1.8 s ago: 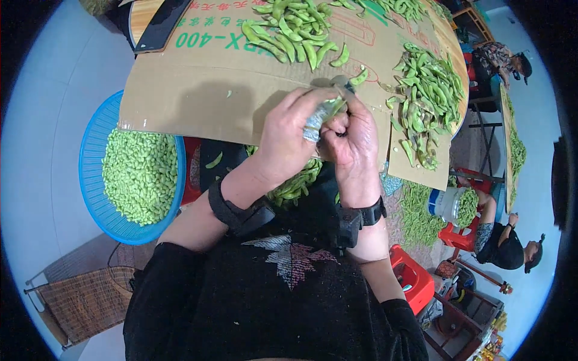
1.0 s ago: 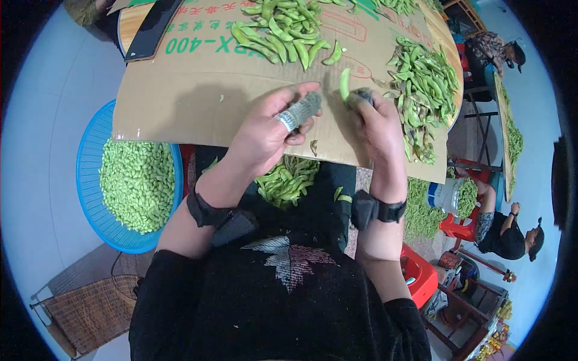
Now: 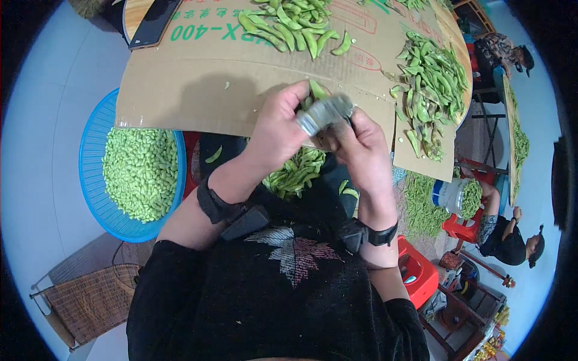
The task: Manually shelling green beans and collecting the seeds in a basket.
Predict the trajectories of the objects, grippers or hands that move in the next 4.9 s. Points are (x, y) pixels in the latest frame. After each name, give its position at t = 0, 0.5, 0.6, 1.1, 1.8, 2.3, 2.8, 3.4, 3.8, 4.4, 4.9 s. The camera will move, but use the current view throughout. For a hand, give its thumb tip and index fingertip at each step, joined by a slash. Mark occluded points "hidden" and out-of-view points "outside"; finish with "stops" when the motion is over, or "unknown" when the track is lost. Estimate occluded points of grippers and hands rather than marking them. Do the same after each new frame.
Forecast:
small black shelling tool: (344, 122) (370, 99) (353, 102) (349, 88) (353, 110) (329, 125) (341, 120) (352, 59) (353, 58) (328, 120) (323, 123)
green bean pod: (319, 94) (326, 105) (324, 115) (325, 124) hidden hidden hidden hidden hidden hidden hidden
green bean pod: (343, 45) (343, 45) (343, 45) (343, 45) (327, 86) (293, 83) (302, 83) (315, 118) hidden hidden hidden
green bean pod: (325, 41) (325, 41) (325, 41) (325, 41) (325, 41) (325, 41) (325, 41) (325, 41) (332, 41) (308, 91) (306, 90)
handful of shelled beans: hidden (304, 111) (308, 118) hidden hidden (274, 94) (293, 101) (281, 102) (272, 103) (272, 88) (287, 94)
left hand: (329, 113)/(331, 108) (322, 119)/(331, 84) (321, 125)/(332, 85) (286, 95)/(290, 84) (304, 88)/(322, 75) (299, 91)/(302, 82) (318, 106)/(314, 97) (285, 128)/(307, 111) (299, 111)/(307, 88) (304, 93)/(295, 87) (306, 102)/(304, 97)
right hand: (337, 119)/(328, 124) (348, 99)/(346, 88) (334, 102)/(337, 85) (332, 106)/(325, 102) (345, 87)/(330, 89) (327, 112)/(313, 117) (326, 109)/(317, 111) (343, 64)/(344, 57) (341, 58)/(342, 59) (327, 106)/(311, 119) (325, 116)/(315, 125)

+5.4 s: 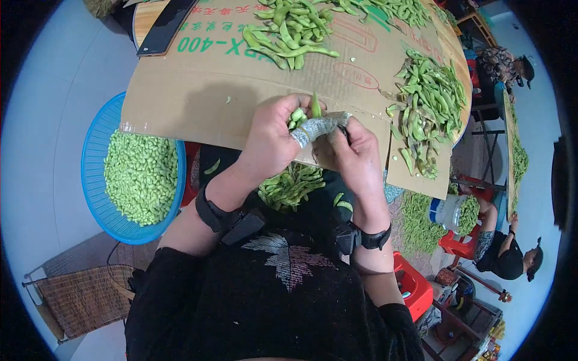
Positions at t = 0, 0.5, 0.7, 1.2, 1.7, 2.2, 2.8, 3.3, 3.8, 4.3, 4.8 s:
small black shelling tool: (342, 134) (349, 120) (338, 113) (344, 61) (341, 116) (333, 137) (334, 143) (338, 123) (318, 114) (323, 107) (346, 104)
green bean pod: (316, 106) (319, 131) (307, 140) hidden hidden hidden hidden hidden hidden hidden hidden
green bean pod: (321, 51) (321, 51) (321, 51) (325, 50) (308, 92) (315, 118) (321, 136) (313, 110) (299, 85) (294, 85) (323, 140)
handful of shelled beans: (297, 117) (300, 135) (291, 128) (268, 113) (274, 111) (279, 109) (286, 107) (292, 106) (297, 111) (303, 116) (309, 122)
left hand: (318, 123)/(321, 112) (323, 138)/(335, 100) (312, 136)/(323, 122) (273, 99)/(279, 93) (305, 100)/(310, 93) (311, 108)/(315, 101) (309, 112)/(320, 114) (318, 111)/(315, 97) (304, 100)/(311, 79) (303, 100)/(302, 72) (325, 130)/(333, 89)
right hand: (330, 128)/(323, 132) (334, 118)/(333, 104) (331, 119)/(332, 108) (339, 58)/(343, 49) (324, 112)/(329, 107) (339, 123)/(321, 133) (332, 136)/(317, 140) (334, 120)/(330, 120) (315, 111)/(321, 114) (313, 104)/(316, 106) (335, 101)/(329, 97)

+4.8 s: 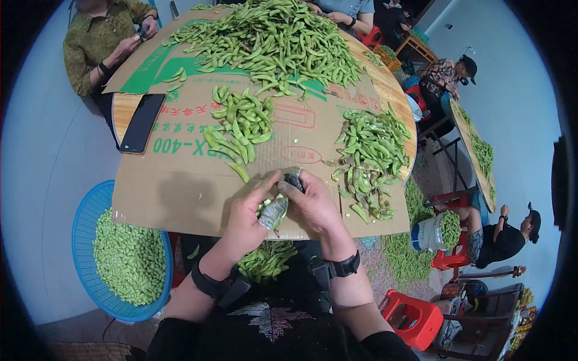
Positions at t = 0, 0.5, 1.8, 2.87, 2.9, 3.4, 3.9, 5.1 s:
small black shelling tool: (293, 182) (298, 185) (295, 180) (279, 152) (283, 154) (265, 196) (279, 202) (287, 180)
green bean pod: (279, 217) (301, 226) hidden hidden hidden hidden hidden hidden
green bean pod: (239, 171) (239, 171) (239, 171) (242, 173) (249, 179) (250, 190) (267, 201) (273, 196)
left hand: (279, 208)/(279, 174) (291, 223)/(299, 204) (260, 264)/(269, 258) (246, 213)/(250, 191) (243, 203)/(244, 179) (241, 183)/(242, 181) (254, 190)/(259, 181) (271, 205)/(278, 176)
right hand: (283, 183)/(278, 180) (294, 190)/(292, 184) (279, 185)/(278, 178) (269, 159)/(276, 152) (272, 160)/(278, 154) (262, 193)/(256, 199) (277, 198)/(265, 199) (276, 184)/(274, 177)

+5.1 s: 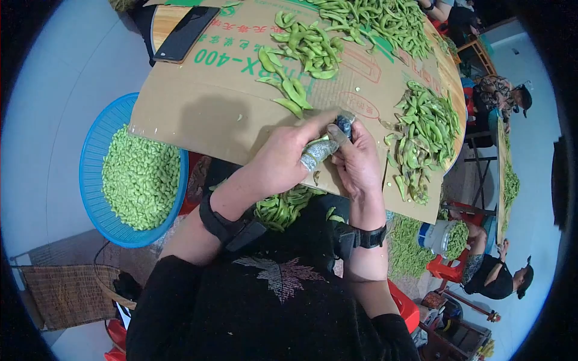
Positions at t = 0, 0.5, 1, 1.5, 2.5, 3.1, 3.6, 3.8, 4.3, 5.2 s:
small black shelling tool: (343, 126) (336, 126) (333, 117) (341, 116) (319, 149) (315, 104) (342, 148) (333, 154) (332, 163) (349, 183)
green bean pod: (319, 141) (312, 163) (309, 148) (317, 145) hidden hidden hidden hidden hidden hidden
green bean pod: (289, 106) (289, 106) (289, 106) (289, 106) (291, 146) (308, 196) hidden hidden hidden hidden
green bean pod: (299, 90) (299, 90) (299, 90) (299, 90) (299, 90) (301, 94) (324, 142) (317, 113) (315, 120) (337, 198)
left hand: (319, 148)/(338, 119) (312, 154)/(311, 130) (297, 127)/(302, 125) (296, 148)/(301, 138) (282, 156)/(283, 150) (287, 186)/(303, 174) (297, 138)/(315, 123) (306, 131)/(314, 118) (310, 140)/(314, 128) (268, 154)/(277, 147)
right hand: (331, 127)/(330, 120) (328, 126)/(328, 122) (325, 118)/(327, 112) (331, 116)/(336, 113) (305, 148)/(300, 143) (314, 108)/(321, 104) (341, 139)/(333, 149) (340, 142)/(328, 150) (334, 150)/(324, 157) (350, 163)/(340, 164)

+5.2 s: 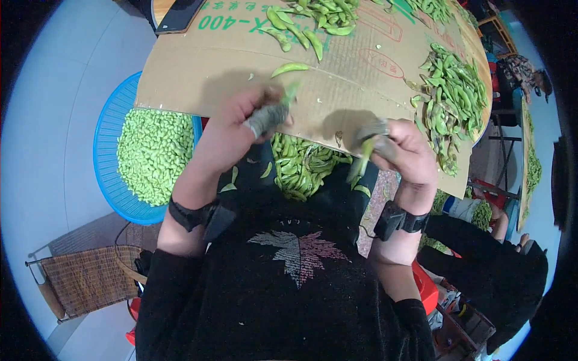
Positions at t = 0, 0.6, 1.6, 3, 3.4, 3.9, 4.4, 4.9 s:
small black shelling tool: (376, 144) (340, 112) (343, 137) (329, 50) (357, 106) (352, 120) (350, 119) (380, 91)
green bean pod: (290, 69) (311, 88) (325, 128) hidden hidden hidden hidden hidden
green bean pod: (314, 44) (314, 44) (314, 44) (307, 45) (332, 87) (330, 86) (328, 80) (340, 74)
handful of shelled beans: hidden hidden hidden (274, 87) (301, 97) (296, 90) (311, 94) (317, 103)
left hand: (284, 113)/(294, 106) (294, 102)/(306, 83) (308, 103)/(318, 93) (291, 89)/(300, 71) (319, 105)/(333, 87) (319, 90)/(331, 78) (333, 96)/(336, 90) (336, 97)/(348, 69)
right hand: (376, 122)/(365, 123) (327, 91)/(318, 104) (339, 117)/(325, 123) (326, 55)/(337, 50) (350, 87)/(340, 99) (352, 104)/(336, 108) (345, 110)/(335, 113) (362, 89)/(362, 81)

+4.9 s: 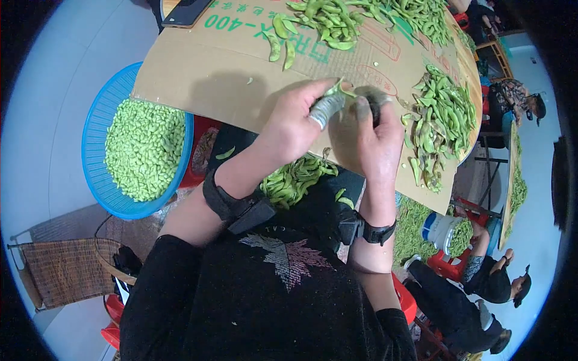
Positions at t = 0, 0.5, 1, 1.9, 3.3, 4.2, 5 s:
small black shelling tool: (373, 106) (363, 114) (351, 98) (338, 109) (354, 123) (396, 93) (429, 128)
green bean pod: (338, 88) (327, 125) (322, 131) hidden hidden hidden hidden
green bean pod: (289, 56) (289, 56) (289, 56) (307, 97) (339, 103) (321, 138) (321, 138)
handful of shelled beans: (312, 113) (316, 123) (294, 108) (279, 97) hidden (293, 108) hidden
left hand: (330, 109)/(345, 83) (334, 135)/(345, 85) (308, 133)/(314, 117) (287, 98)/(305, 80) (319, 109)/(325, 92) (311, 119)/(320, 110) (270, 85)/(287, 74)
right hand: (357, 104)/(357, 96) (340, 111)/(347, 97) (337, 100)/(335, 93) (331, 97)/(326, 105) (350, 116)/(340, 123) (390, 87)/(383, 93) (433, 116)/(423, 113)

